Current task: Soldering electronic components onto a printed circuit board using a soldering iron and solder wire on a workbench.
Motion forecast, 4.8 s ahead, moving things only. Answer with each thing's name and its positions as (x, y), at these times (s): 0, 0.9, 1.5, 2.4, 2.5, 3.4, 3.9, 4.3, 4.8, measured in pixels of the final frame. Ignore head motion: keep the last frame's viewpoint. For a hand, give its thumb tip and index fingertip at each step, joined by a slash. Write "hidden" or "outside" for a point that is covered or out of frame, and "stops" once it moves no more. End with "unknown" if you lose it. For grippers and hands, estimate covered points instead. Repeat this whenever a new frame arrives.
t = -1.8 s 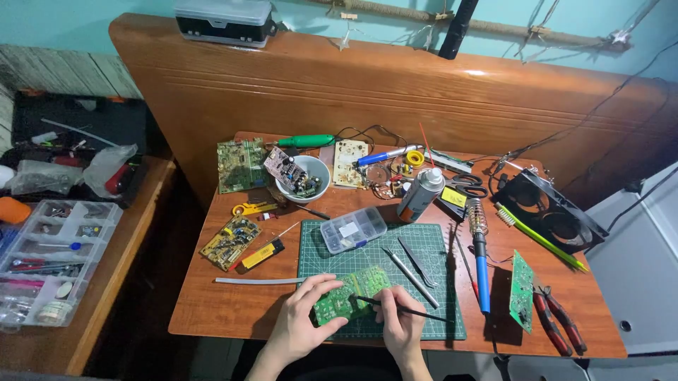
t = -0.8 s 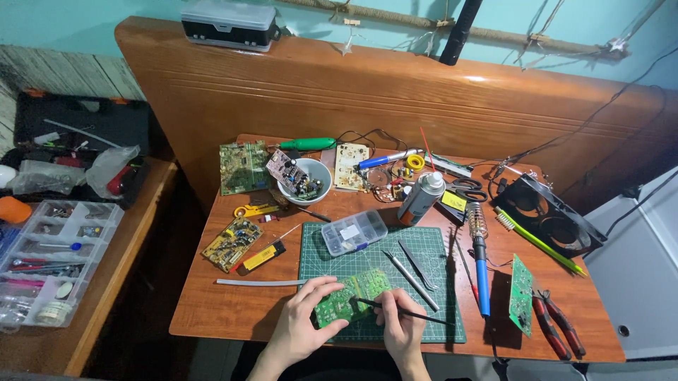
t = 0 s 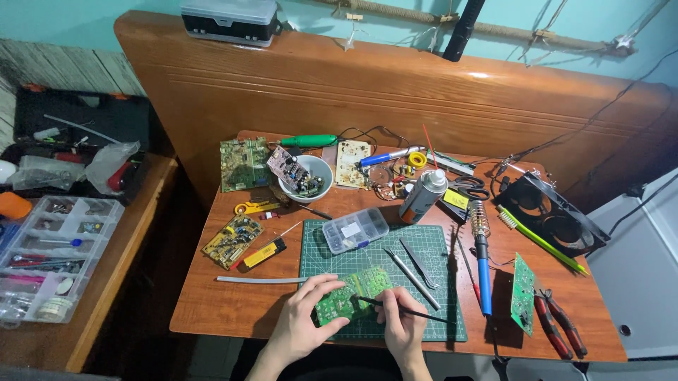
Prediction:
thin black brush: (403, 309) (403, 310) (411, 313) (422, 321) (417, 318) (410, 315) (399, 312) (404, 312) (407, 312)
right hand: (388, 292)/(376, 303) (388, 291)/(375, 302) (401, 291)/(384, 303) (417, 299)/(394, 316) (412, 298)/(390, 313) (397, 298)/(379, 317) (392, 297)/(377, 304) (397, 296)/(378, 309) (400, 296)/(378, 308)

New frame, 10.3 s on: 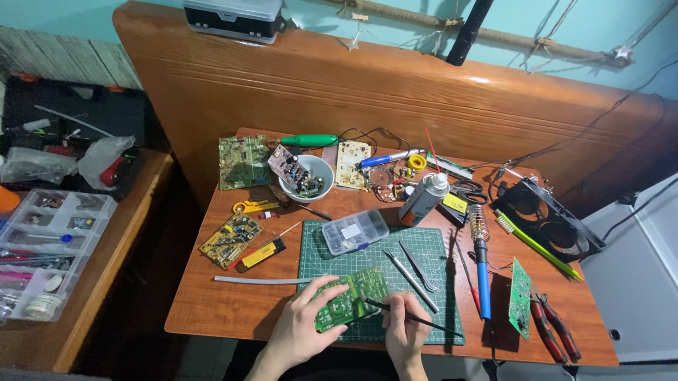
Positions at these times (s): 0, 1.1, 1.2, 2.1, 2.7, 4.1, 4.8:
thin black brush: (412, 317) (409, 316) (409, 314) (410, 317) (402, 316) (401, 334) (396, 335)
left hand: (343, 328)/(347, 287) (344, 328)/(349, 286) (344, 328)/(349, 287) (340, 327)/(347, 281) (340, 326)/(347, 282) (341, 322)/(341, 275) (335, 325)/(342, 274)
right hand: (398, 296)/(382, 304) (398, 296)/(381, 308) (397, 294)/(381, 306) (397, 294)/(381, 300) (395, 298)/(379, 316) (392, 309)/(377, 319) (391, 310)/(372, 324)

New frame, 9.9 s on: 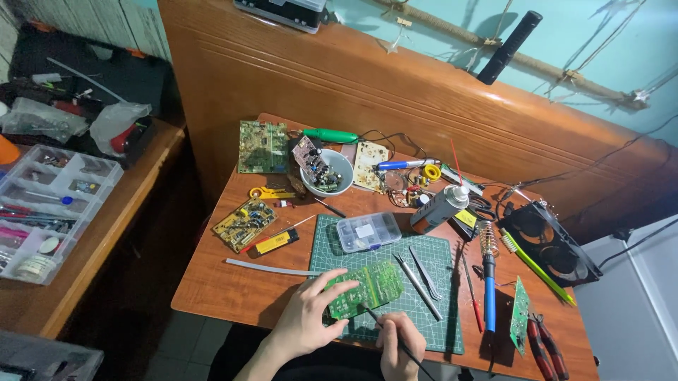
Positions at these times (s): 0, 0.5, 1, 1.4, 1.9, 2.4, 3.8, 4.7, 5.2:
right hand: (389, 318)/(377, 323) (400, 316)/(382, 322) (401, 313)/(382, 319) (404, 311)/(384, 319) (399, 315)/(380, 326) (397, 317)/(378, 324) (399, 318)/(380, 325) (411, 319)/(387, 332) (403, 316)/(386, 322)

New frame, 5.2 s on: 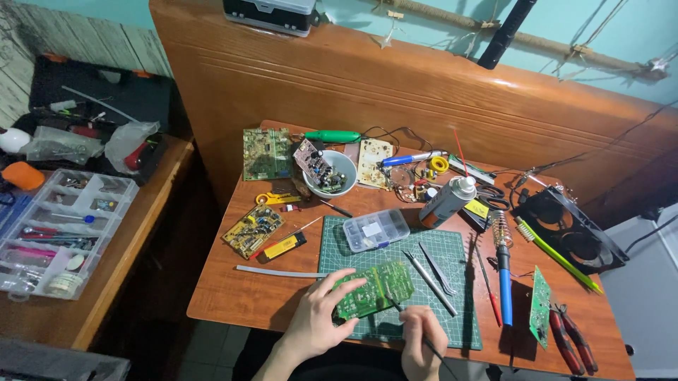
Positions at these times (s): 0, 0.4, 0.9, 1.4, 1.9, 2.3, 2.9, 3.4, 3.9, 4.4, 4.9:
thin black brush: (423, 338) (424, 341) (408, 335) (408, 334) (411, 332) (413, 326) (413, 332) (414, 322) (414, 313) (426, 304) (419, 303)
right hand: (415, 314)/(398, 320) (418, 314)/(398, 331) (408, 311)/(378, 315) (390, 304)/(376, 319) (420, 317)/(386, 322) (425, 309)/(388, 320) (406, 304)/(385, 321) (404, 299)/(385, 311) (398, 297)/(391, 292) (409, 299)/(400, 290) (404, 297)/(394, 291)

